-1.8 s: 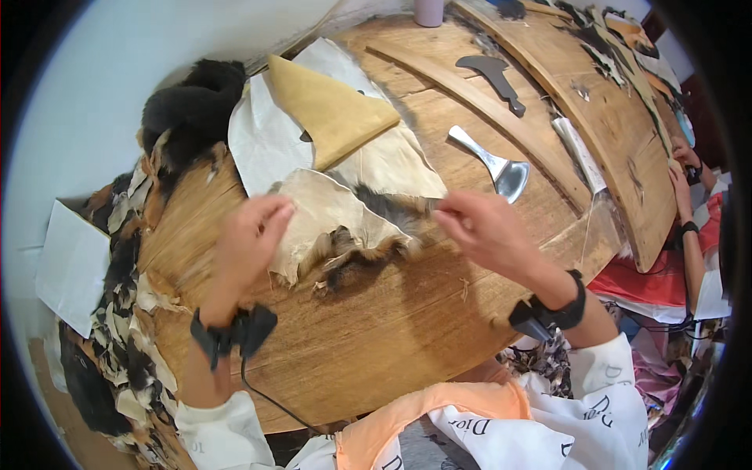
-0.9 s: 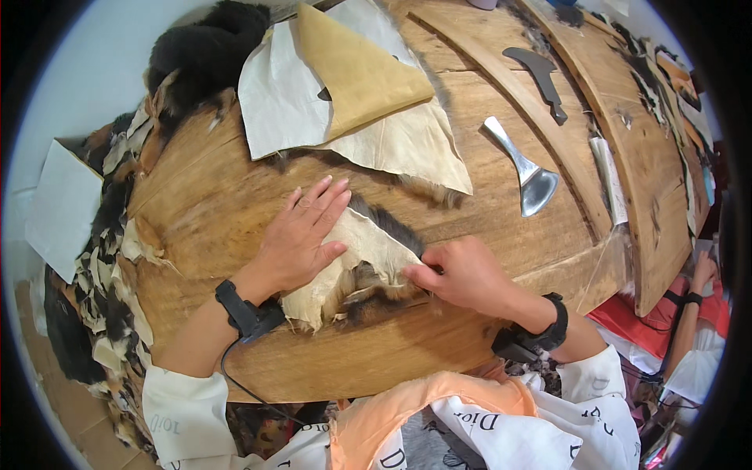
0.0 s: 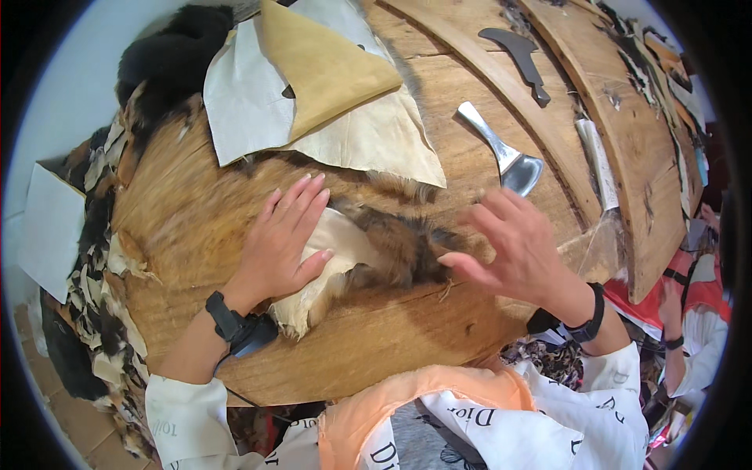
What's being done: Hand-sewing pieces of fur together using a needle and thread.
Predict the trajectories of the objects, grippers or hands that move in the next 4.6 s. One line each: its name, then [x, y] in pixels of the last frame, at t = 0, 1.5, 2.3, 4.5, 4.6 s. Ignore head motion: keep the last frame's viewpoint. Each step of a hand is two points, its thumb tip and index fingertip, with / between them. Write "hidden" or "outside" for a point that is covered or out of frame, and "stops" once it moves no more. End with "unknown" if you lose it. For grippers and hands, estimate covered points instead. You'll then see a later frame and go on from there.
small fur piece with cream hide backing: [347, 247] [347, 249] [373, 210] [373, 250] [373, 250]
white and tan pattern template: [303, 80] [303, 80] [303, 80] [348, 131] [351, 130]
left hand: [327, 253]/[324, 193] [329, 239]/[320, 182] [324, 176]/[317, 178] [388, 235]/[391, 215] [388, 238]/[389, 218]
right hand: [451, 256]/[467, 228] [453, 297]/[446, 289] [466, 206]/[476, 206] [603, 201]/[593, 186] [594, 200]/[582, 188]

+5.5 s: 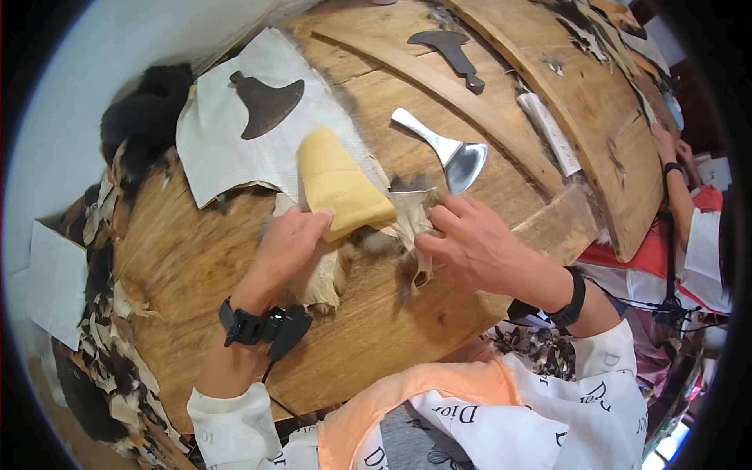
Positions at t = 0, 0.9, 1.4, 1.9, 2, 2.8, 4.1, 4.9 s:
small fur piece with cream hide backing: [341, 249] [331, 221] [331, 221] [331, 221] [331, 221] [349, 223] [353, 224] [353, 218]
white and tan pattern template: [294, 159] [302, 171] [257, 118] stops
needle with white thread: hidden [481, 239] [502, 181] [461, 177] hidden hidden [370, 189] [366, 185]
left hand: [322, 214]/[321, 224] [352, 298]/[363, 274] [207, 129]/[219, 126] [232, 150]/[231, 140] [327, 183]/[332, 165] [346, 211]/[342, 188] [359, 202]/[361, 189] [350, 197]/[357, 187]
right hand: [438, 255]/[427, 245] [480, 178]/[461, 171] [466, 119]/[470, 108] [449, 127]/[447, 121] [407, 165]/[400, 157] [419, 180]/[413, 180] [380, 197]/[385, 185] [381, 181]/[376, 174]

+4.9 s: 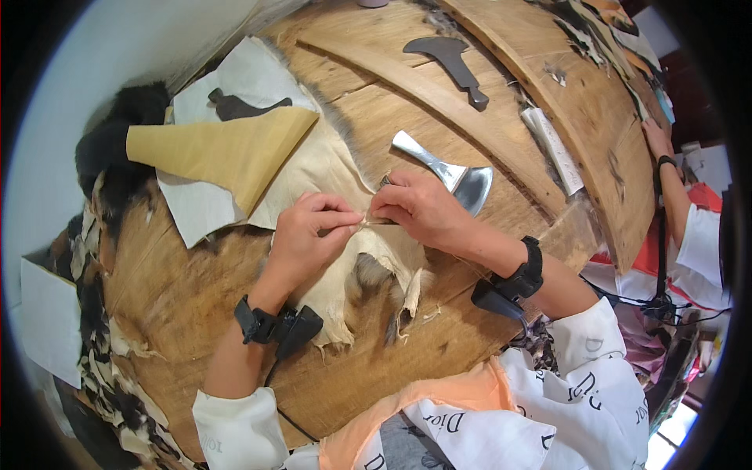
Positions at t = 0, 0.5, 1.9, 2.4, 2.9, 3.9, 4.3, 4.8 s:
needle with white thread: [367, 219] [359, 217] [403, 217] [477, 211] [521, 208] [498, 266] [487, 334] [375, 250]
right hand: [381, 212]/[377, 205] [377, 210]/[379, 202] [423, 190]/[409, 172] unknown

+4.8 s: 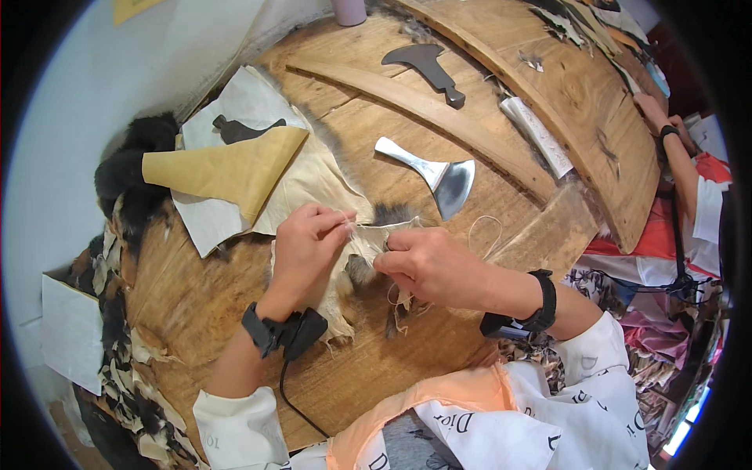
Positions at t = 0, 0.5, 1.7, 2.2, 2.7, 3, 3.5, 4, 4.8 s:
small fur piece with cream hide backing: [350, 253] [353, 250] [356, 249] [353, 248] [352, 269] [361, 262] [326, 269] stops
needle with white thread: [367, 247] [395, 247] [377, 246] [445, 252] [476, 291] [498, 293] [328, 260] [329, 247] [311, 235]
left hand: [347, 232]/[351, 216] [345, 216]/[343, 216] [342, 230]/[343, 225] [329, 215]/[330, 219] [377, 242]/[378, 235] [383, 235]/[378, 234] [283, 243]/[280, 237] [291, 249]/[285, 258] [299, 249]/[291, 246]
right hand: [392, 271]/[384, 266] [435, 261]/[438, 256] [420, 267]/[411, 265] [497, 265]/[496, 260] [538, 311]/[528, 310] [558, 323]/[550, 324] [338, 267]/[343, 258] [338, 255]/[338, 246] [322, 238]/[317, 222]

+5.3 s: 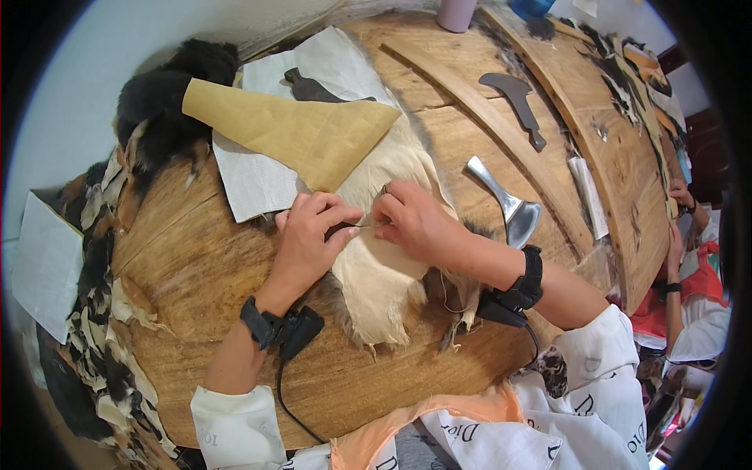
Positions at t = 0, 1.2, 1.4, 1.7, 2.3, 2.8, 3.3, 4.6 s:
needle with white thread: [369, 226] [372, 206] [370, 214] [369, 214] [365, 218] [369, 218] [365, 219] [558, 128]
left hand: [351, 236]/[354, 216] [353, 225]/[358, 215] stops
right hand: [380, 235]/[381, 218] [389, 215]/[386, 202] [384, 210]/[379, 204] [382, 211]/[380, 209] [372, 222]/[369, 193] [379, 217]/[371, 167] [378, 224]/[363, 184] unknown

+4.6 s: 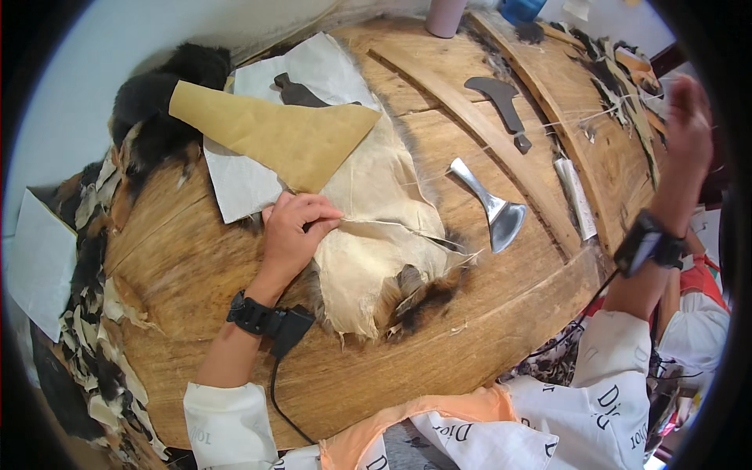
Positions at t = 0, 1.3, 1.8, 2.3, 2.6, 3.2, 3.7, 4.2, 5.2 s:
small fur piece with cream hide backing: [378, 264] hidden [352, 284] [362, 270] [368, 266] [369, 267] [383, 266] [376, 264] [389, 276]
needle with white thread: [541, 129] [452, 320] [373, 277] [375, 248] [397, 272] [378, 265] [504, 321] [543, 315] [516, 201]
right hand: [666, 72]/[660, 54] [469, 389]/[458, 386] [403, 295]/[389, 288] [394, 267]/[390, 264] [447, 318]/[447, 317] [429, 305]/[423, 303] [563, 352]/[560, 350] [614, 290]/[611, 280] [517, 202]/[520, 198]

